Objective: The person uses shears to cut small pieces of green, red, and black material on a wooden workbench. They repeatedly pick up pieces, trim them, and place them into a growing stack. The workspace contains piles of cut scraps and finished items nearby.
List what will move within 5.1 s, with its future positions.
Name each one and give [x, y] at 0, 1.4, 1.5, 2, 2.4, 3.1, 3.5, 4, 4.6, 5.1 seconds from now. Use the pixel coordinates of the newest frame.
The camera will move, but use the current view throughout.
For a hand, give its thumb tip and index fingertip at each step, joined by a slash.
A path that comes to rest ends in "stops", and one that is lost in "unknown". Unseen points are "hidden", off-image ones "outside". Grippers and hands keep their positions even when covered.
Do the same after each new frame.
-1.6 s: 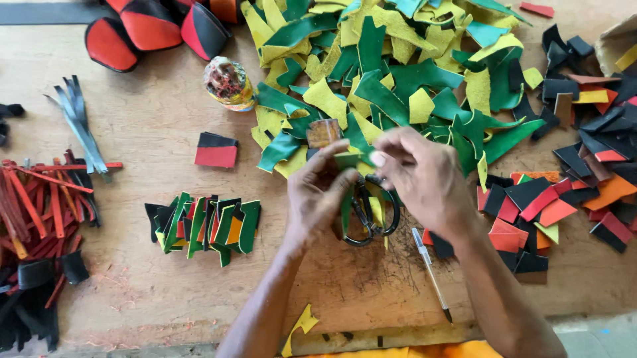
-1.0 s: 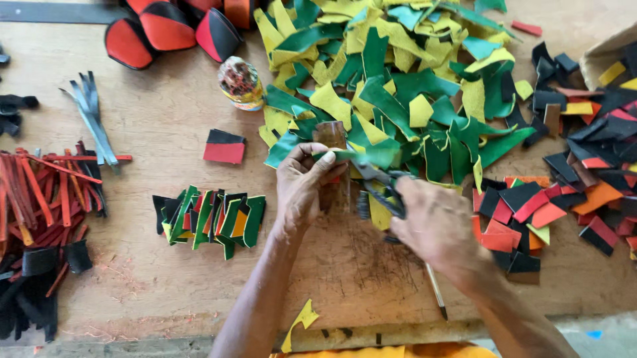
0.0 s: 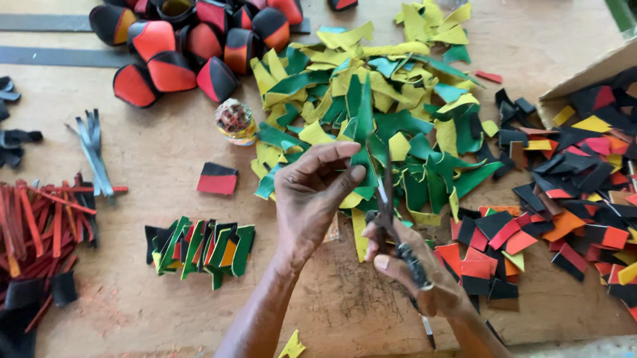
black-handled metal shears: [388, 217] [382, 214] [383, 215] [381, 214] [380, 211] [384, 205] [390, 202] [411, 191] [416, 157] [422, 183]
pointed green leather piece: [363, 154] [367, 158] [368, 159] [368, 158] [370, 162] [378, 165] [387, 171] [391, 187] [380, 196] [368, 201]
brown rectangular template: [331, 227] [331, 227] [331, 227] [331, 227] [331, 227] [331, 227] [331, 227] [331, 227] [331, 227] [343, 195]
black and orange-red leather patch: [315, 188] [315, 188] [315, 188] [315, 188] [315, 188] [315, 188] [315, 188] [315, 188] [322, 193] [332, 196]
thin green and yellow leather offcut: hidden hidden hidden hidden hidden [395, 124] [400, 125] [352, 120] stops
left hand: [358, 174]/[354, 150] [364, 177]/[361, 147] [364, 177]/[361, 147] [366, 177]/[360, 143] [370, 181]/[366, 145] [376, 185]/[374, 150] [386, 190]/[384, 155] [391, 198]/[386, 165] [316, 186]/[307, 170] [336, 214]/[326, 202]
right hand: [381, 261]/[371, 234] [370, 242]/[373, 244] [370, 242]/[373, 245] [370, 238]/[374, 244] [367, 237]/[373, 240] [370, 228]/[373, 234] [373, 223]/[377, 229] [396, 205]/[412, 209] [390, 192]/[399, 177] [379, 201]/[377, 184]

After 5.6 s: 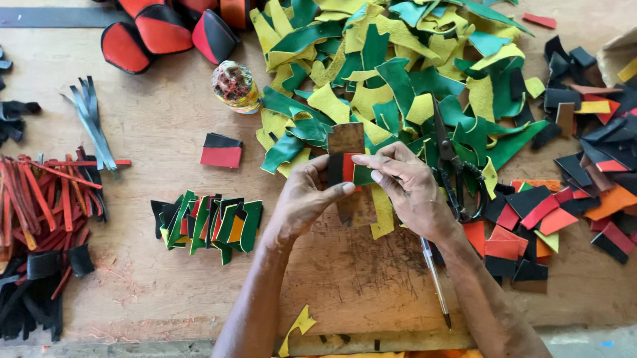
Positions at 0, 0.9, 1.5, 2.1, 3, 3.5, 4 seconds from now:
pointed green leather piece: [362, 174] [375, 170] [369, 169] [368, 172] [351, 166] [340, 160] [342, 162]
brown rectangular template: [350, 174] [354, 178] [353, 177] [352, 180] [329, 176] [313, 169] [314, 171]
black and orange-red leather patch: [341, 168] [346, 175] [346, 173] [346, 177] [324, 172] [308, 169] [310, 171]
left hand: [353, 188]/[352, 162] [351, 186]/[353, 163] [354, 185]/[354, 164] [357, 182]/[353, 169] [343, 172]/[338, 158] [332, 166]/[327, 151] [334, 168]/[329, 153]
right hand: [373, 176]/[355, 157] [385, 164]/[386, 153] [378, 167]/[381, 158] [376, 174]/[379, 162] [417, 147]/[387, 151] [379, 164]/[365, 163] [374, 164]/[362, 163]

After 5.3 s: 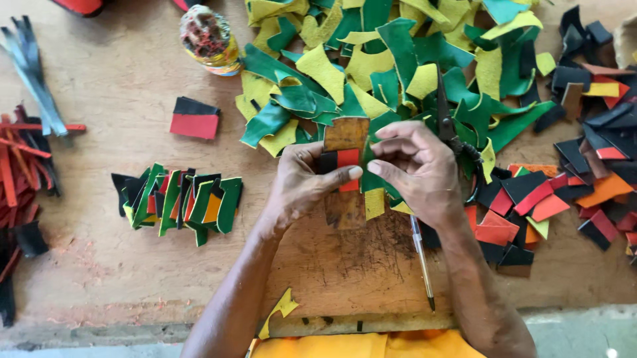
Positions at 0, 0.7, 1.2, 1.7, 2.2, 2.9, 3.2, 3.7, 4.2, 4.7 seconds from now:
pointed green leather piece: [366, 154] [358, 161] [357, 154] [355, 152] [356, 153] [355, 153] [351, 153] [355, 153] [353, 151] [352, 157]
brown rectangular template: [345, 173] [333, 166] [335, 166] [333, 163] [333, 163] [326, 155] [325, 152] [326, 153] [324, 152] [329, 150]
black and orange-red leather patch: [340, 167] [327, 160] [329, 161] [326, 159] [326, 158] [320, 152] [316, 150] [318, 151] [319, 151] [323, 153]
left hand: [357, 172]/[357, 151] [347, 162]/[344, 142] [349, 162]/[346, 144] [346, 159]/[343, 143] [347, 159]/[342, 141] [341, 153]/[338, 134] [337, 151]/[333, 133] [338, 152]/[335, 136] [338, 150]/[335, 131] [343, 156]/[341, 134]
right hand: [373, 168]/[381, 136] [362, 187]/[368, 141] [365, 167]/[369, 151] [371, 160]/[367, 148] [365, 163]/[363, 147] [385, 157]/[382, 137] [386, 154]/[380, 138] [363, 165]/[362, 137] [349, 169]/[344, 133] [357, 168]/[362, 139]

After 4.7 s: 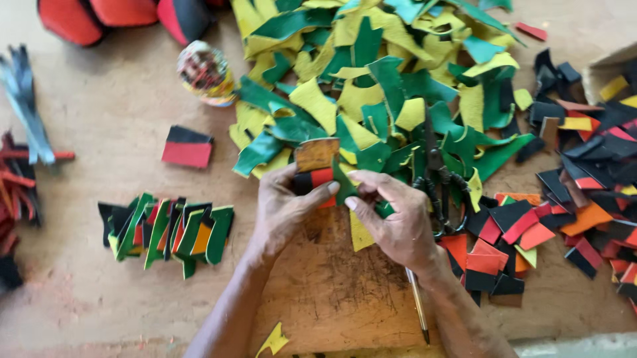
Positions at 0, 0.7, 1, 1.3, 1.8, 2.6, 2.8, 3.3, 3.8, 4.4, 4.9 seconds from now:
pointed green leather piece: [343, 186] [340, 186] [338, 186] [338, 185] [338, 181] [356, 189] [356, 190] [357, 136] stops
brown rectangular template: [320, 181] [318, 184] [315, 186] [314, 186] [314, 184] [337, 190] [339, 193] [321, 176] [332, 182] stops
black and orange-red leather patch: [315, 184] [317, 183] [313, 185] [312, 184] [311, 181] [332, 187] [333, 189] [312, 176] [323, 178] stops
notched green leather piece: [375, 118] [375, 118] [375, 118] [371, 115] [422, 92] hidden hidden hidden [474, 135] [370, 170] [358, 173]
left hand: [334, 187]/[331, 166] [337, 184]/[333, 166] [335, 184]/[329, 165] [333, 185]/[327, 165] [333, 181]/[327, 164] [351, 194]/[348, 176] [353, 198]/[351, 179] [332, 176]/[322, 160] [336, 175]/[331, 157] [338, 177]/[333, 160] [343, 182]/[335, 161]
right hand: [348, 200]/[352, 172] [393, 158]/[396, 152] [380, 132]/[392, 115] [381, 131]/[390, 115] [429, 96]/[432, 91] [354, 210]/[378, 184] [358, 210]/[381, 187] [451, 159]/[459, 139] [486, 141]/[499, 134] [379, 173]/[381, 159] [365, 175]/[370, 166]

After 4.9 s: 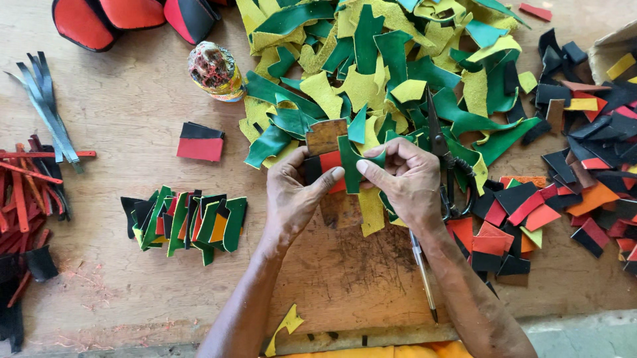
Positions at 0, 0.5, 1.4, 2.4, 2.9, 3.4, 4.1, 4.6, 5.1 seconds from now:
brown rectangular template: [333, 173] [328, 173] [327, 171] [333, 178] [330, 192] stops
black and orange-red leather patch: [324, 171] [317, 171] [319, 168] [324, 171] [322, 186] [322, 193] [252, 205] [232, 220] [213, 235]
notched green leather piece: [357, 163] [353, 165] [355, 162] [359, 168] [358, 195] [317, 212] [238, 217] [233, 203] [220, 222]
left hand: [341, 171]/[334, 151] [337, 169]/[329, 152] [336, 168]/[326, 154] [343, 174]/[334, 157] [325, 175]/[316, 167] [313, 192]/[318, 187] [223, 232]/[212, 208] [255, 229]/[251, 211] [377, 235]/[380, 207]
right hand: [363, 164]/[368, 156] [413, 136]/[368, 140] [357, 167]/[362, 146] [363, 177]/[368, 160] [380, 202]/[382, 172] [330, 213]/[330, 195] [253, 215]/[246, 204] [254, 214]/[236, 193] [383, 224]/[381, 203]

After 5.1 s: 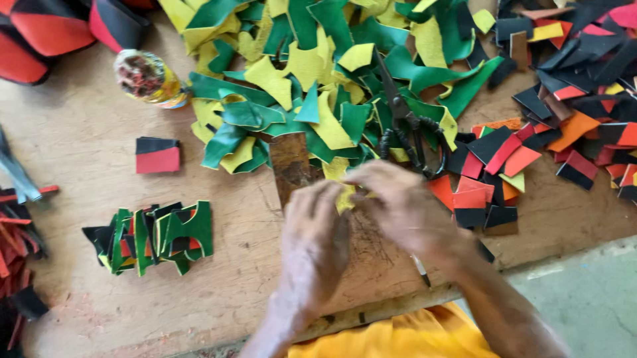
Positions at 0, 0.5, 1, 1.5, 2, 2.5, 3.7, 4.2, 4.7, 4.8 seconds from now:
brown rectangular template: [293, 174] [293, 174] [302, 176] [305, 162] [307, 159] [300, 151] [301, 147] stops
black and crimson leather patch: [420, 208] [428, 202] [370, 180] [305, 155] [306, 156] [297, 152] stops
left hand: [344, 213]/[340, 183] [421, 220]/[426, 191] [297, 170]/[285, 148] [295, 159]/[296, 137] [300, 165]/[295, 135] [283, 155]/[286, 132] [258, 148]/[280, 132] [247, 145]/[281, 132] [240, 144]/[284, 133] [238, 144]/[284, 133]
right hand: [348, 200]/[341, 178] [434, 218]/[432, 187] [389, 175]/[389, 164] [327, 141]/[323, 130] [324, 153]/[326, 126] [316, 165]/[312, 139] [304, 175]/[321, 151] [335, 138]/[332, 127] stops

